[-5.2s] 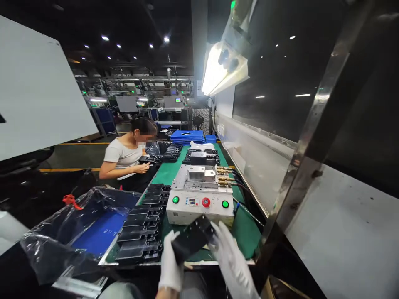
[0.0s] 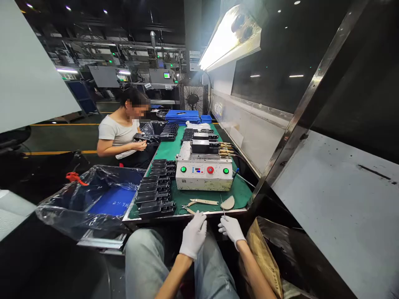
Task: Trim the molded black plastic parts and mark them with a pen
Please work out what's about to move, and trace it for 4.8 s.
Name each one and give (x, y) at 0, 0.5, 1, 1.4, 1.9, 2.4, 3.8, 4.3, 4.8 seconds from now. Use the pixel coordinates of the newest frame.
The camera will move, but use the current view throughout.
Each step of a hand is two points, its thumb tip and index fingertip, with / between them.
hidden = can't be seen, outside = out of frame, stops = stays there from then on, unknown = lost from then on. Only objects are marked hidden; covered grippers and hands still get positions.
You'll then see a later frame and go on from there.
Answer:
thin metal rod: (223, 211) (217, 229) (229, 180) (227, 173) (225, 171) (223, 171) hidden (228, 167) (231, 196)
right hand: (219, 218)/(220, 221) (217, 248)/(216, 258) (231, 200)/(221, 206) (225, 192)/(216, 197) (221, 189)/(213, 194) (218, 188)/(211, 194) unknown

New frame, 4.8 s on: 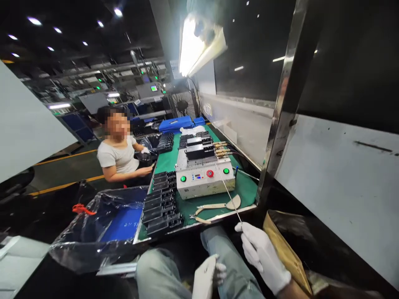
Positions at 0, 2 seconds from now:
thin metal rod: (231, 199) (226, 206)
right hand: (241, 224)/(236, 232) (223, 223)/(219, 218)

